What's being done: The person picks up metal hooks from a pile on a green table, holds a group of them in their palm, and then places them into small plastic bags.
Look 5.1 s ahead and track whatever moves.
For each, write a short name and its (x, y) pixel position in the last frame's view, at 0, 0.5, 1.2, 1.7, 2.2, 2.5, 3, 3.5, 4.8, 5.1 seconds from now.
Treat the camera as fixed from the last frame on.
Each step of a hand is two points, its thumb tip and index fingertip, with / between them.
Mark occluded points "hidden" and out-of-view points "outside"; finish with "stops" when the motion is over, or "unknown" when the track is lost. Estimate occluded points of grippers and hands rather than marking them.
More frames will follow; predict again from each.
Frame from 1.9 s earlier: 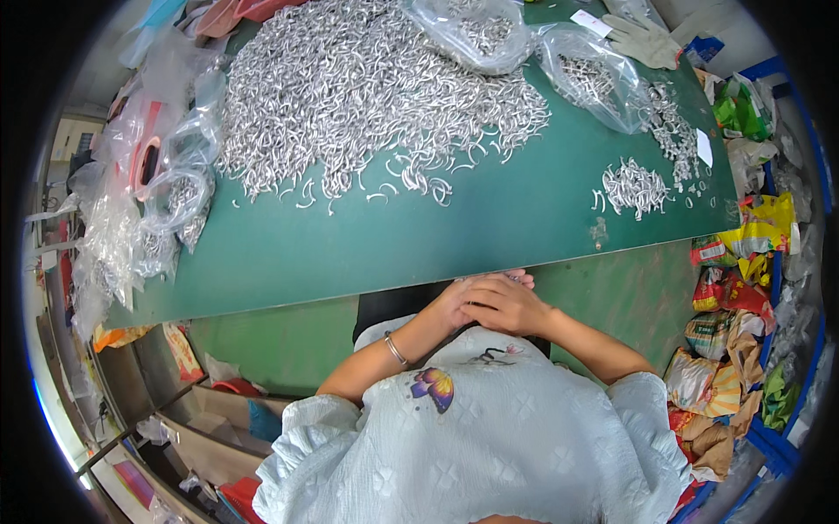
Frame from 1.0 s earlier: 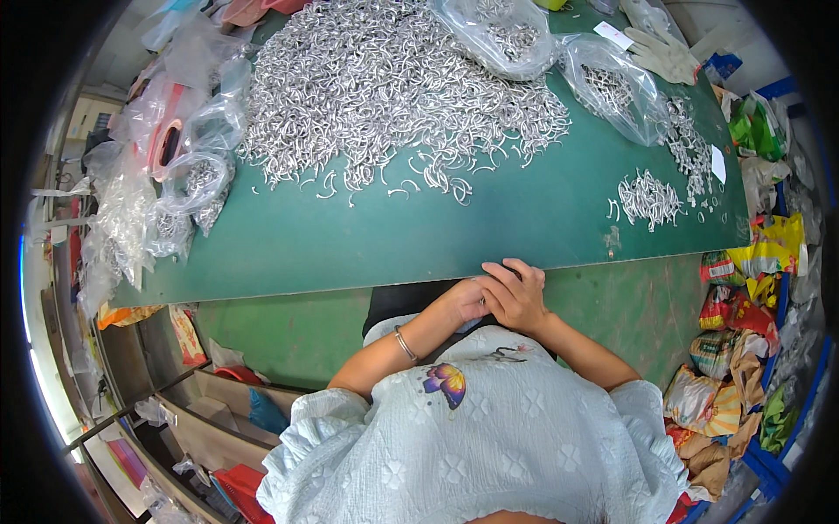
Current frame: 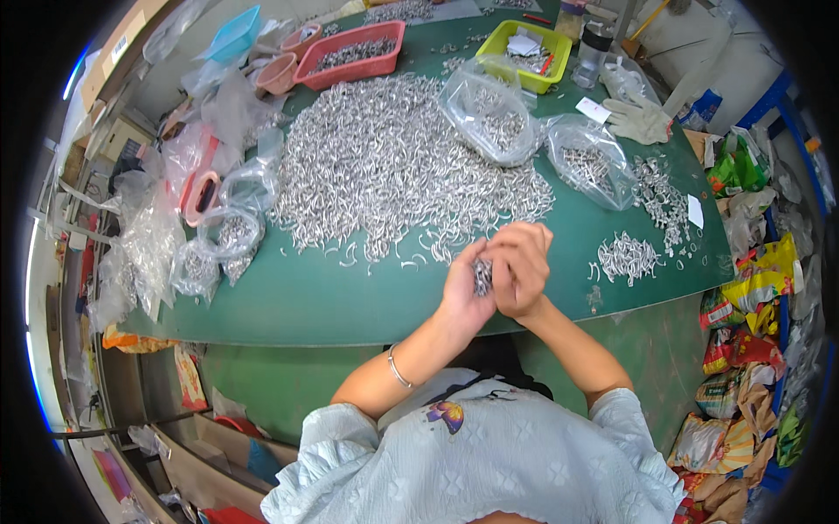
small heap of silver metal hooks: (627, 258) (627, 258) (613, 255) (588, 259) (574, 276) (569, 283) (553, 318) (551, 330) (533, 348) (537, 356)
left hand: (479, 238)/(500, 234) (468, 94)/(473, 89) (567, 357)/(576, 359) (565, 324)/(580, 338) (559, 308)/(588, 326) (554, 305)/(585, 321) (556, 307)/(586, 310) (549, 308)/(577, 310) (546, 319)/(570, 319) (542, 324)/(565, 323)
right hand: (490, 257)/(486, 252) (631, 239)/(636, 228) (594, 269)/(627, 227) (567, 281)/(575, 247) (558, 293)/(563, 259) (554, 303)/(554, 278) (543, 337)/(540, 318) (538, 351)/(549, 316) (528, 351)/(532, 347) (527, 354)/(530, 348)

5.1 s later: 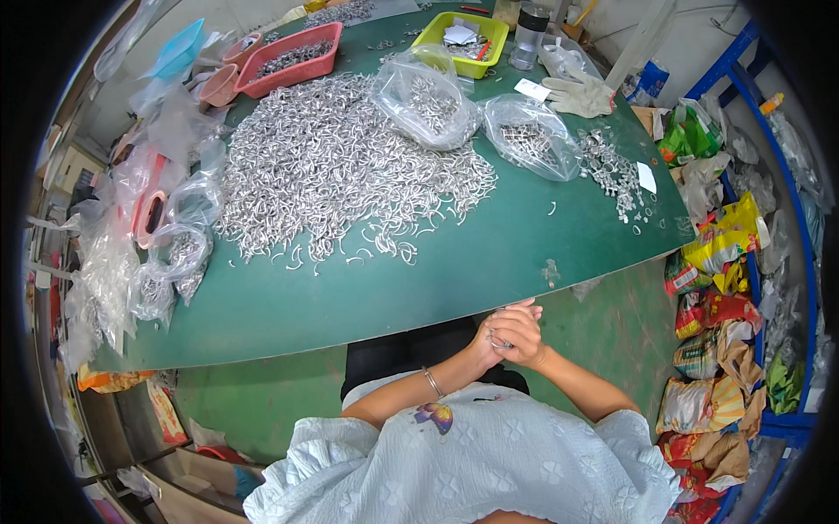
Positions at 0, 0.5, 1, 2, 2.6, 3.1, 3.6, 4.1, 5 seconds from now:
small heap of silver metal hooks: (502, 339) (499, 333) (498, 332) (507, 322) (458, 169) (426, 55) (423, 85) stops
left hand: (504, 308)/(527, 304) (504, 301)/(520, 300) (502, 299)/(520, 298) (510, 300)/(526, 302) (454, 139)/(454, 134) (419, 48)/(432, 43) (412, 77)/(423, 72) (406, 63)/(422, 57) (404, 55)/(412, 67)
right hand: (491, 338)/(493, 331) (484, 339)/(489, 327) (486, 336)/(491, 323) (499, 319)/(500, 309) (448, 154)/(445, 142) (415, 42)/(412, 40) (423, 71)/(413, 74) (439, 68)/(427, 66) (452, 62)/(440, 54)

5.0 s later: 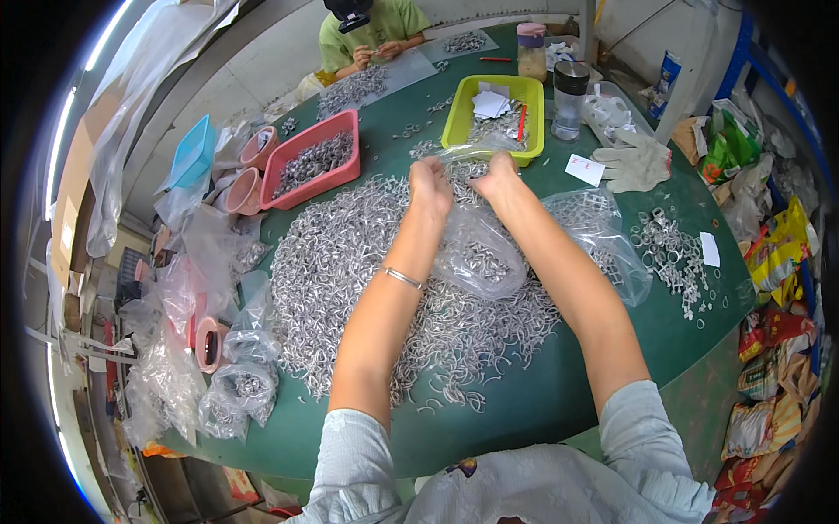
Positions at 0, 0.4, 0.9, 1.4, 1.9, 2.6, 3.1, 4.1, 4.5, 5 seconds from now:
left hand: (430, 155)/(442, 162) (447, 199)/(423, 201) (423, 170)/(423, 184) (443, 336)/(445, 318) (465, 376)/(471, 361) (395, 396)/(397, 382) (395, 415)/(390, 401) (327, 400)/(326, 386) (323, 405)/(322, 387) (383, 430)/(385, 425)
right hand: (485, 150)/(469, 141) (492, 204)/(487, 198) (505, 187)/(508, 184) (622, 333)/(626, 327) (501, 343)/(509, 303) (461, 404)/(448, 390) (446, 397)/(435, 389) (479, 372)/(472, 361) (417, 404)/(398, 389) (409, 411)/(392, 401)

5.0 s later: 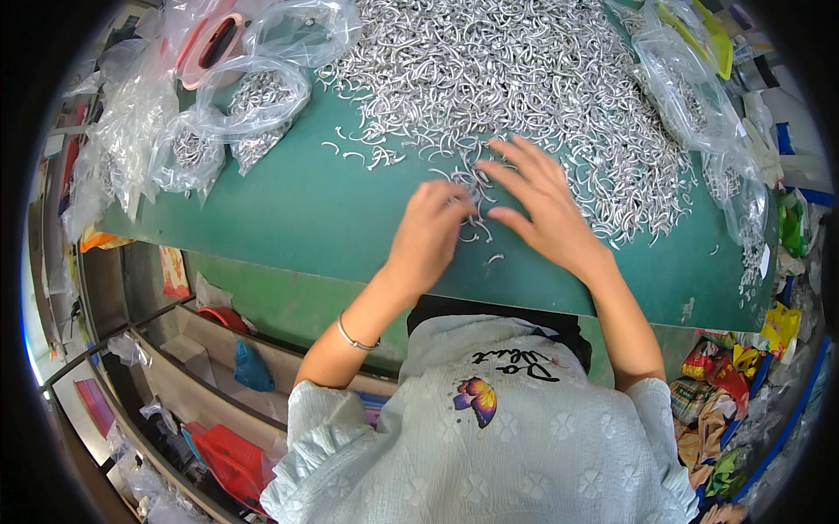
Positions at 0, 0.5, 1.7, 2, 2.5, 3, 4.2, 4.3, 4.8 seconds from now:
left hand: (452, 217)/(466, 208) (367, 161)/(368, 138) (522, 283)/(530, 260) (529, 286)/(539, 272) (524, 291)/(537, 277) (528, 284)/(543, 268) (476, 289)/(481, 275) (479, 292)/(483, 279) (466, 284)/(470, 270)
right hand: (507, 204)/(500, 179) (523, 241)/(521, 224) (531, 211)/(532, 200) (559, 227)/(563, 217) (553, 222)/(563, 219) (560, 195)/(566, 184) (500, 227)/(505, 220) (496, 255)/(498, 247) (506, 246)/(507, 231)

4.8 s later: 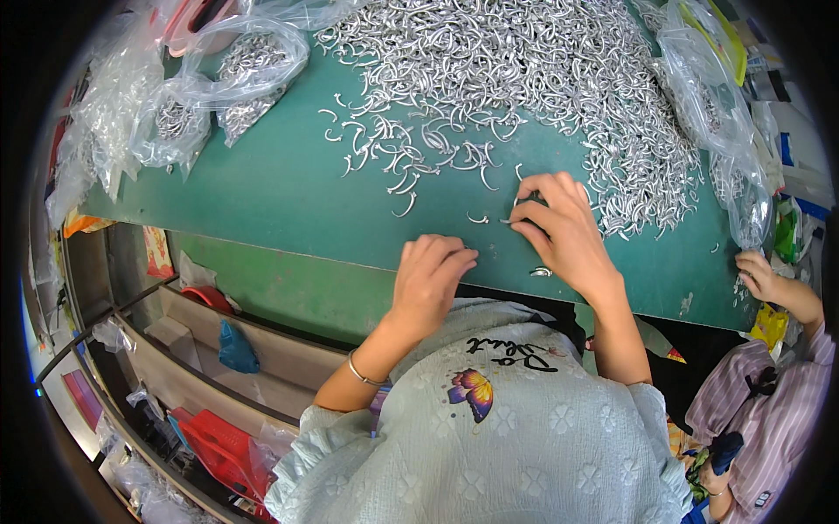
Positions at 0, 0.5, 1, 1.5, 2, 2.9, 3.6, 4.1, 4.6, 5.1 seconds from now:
small bunch of a few silver hooks: hidden hidden hidden hidden hidden hidden hidden hidden (611, 284) (626, 275)
left hand: (468, 267)/(475, 253) (469, 232)/(472, 218) (473, 229)/(485, 207) (534, 214)/(545, 207) (573, 275)/(584, 265) (577, 294)/(594, 281) (582, 295)/(604, 281) (580, 294)/(603, 283) (585, 294)/(603, 286) (599, 291)/(620, 279)
right hand: (514, 229)/(516, 214) (519, 234)/(524, 226) (577, 243)/(583, 232) (602, 260)/(611, 246) (617, 272)/(624, 268) (613, 268)/(624, 259) (620, 261)/(632, 250) (623, 248)/(638, 238) (621, 261)/(630, 251) (641, 253)/(647, 244)

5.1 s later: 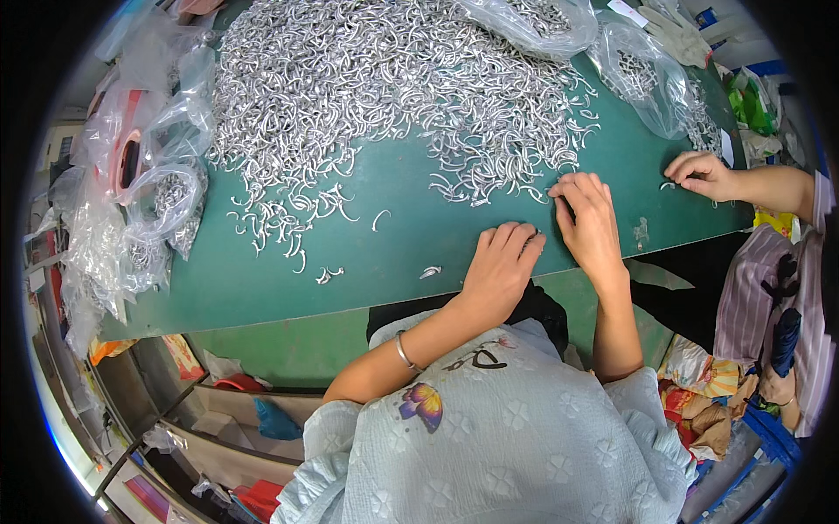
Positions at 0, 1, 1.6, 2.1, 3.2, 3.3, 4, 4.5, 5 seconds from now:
small bunch of a few silver hooks: (536, 234) hidden (641, 190) (654, 188) stops
left hand: (527, 261)/(541, 240) (515, 262)/(536, 242) (625, 195)/(636, 182) (558, 215)/(572, 201) (533, 200)/(541, 186) (531, 189)/(536, 175) (564, 255)/(568, 226) (532, 253)/(551, 237) (536, 252)/(551, 236)
right hand: (556, 202)/(555, 190) (662, 208)/(665, 201) (643, 196)/(649, 192) (637, 201)/(647, 186) (585, 217)/(590, 209) (578, 220)/(581, 209) (567, 207)/(573, 197) (547, 198)/(551, 189) (564, 181)/(563, 163)

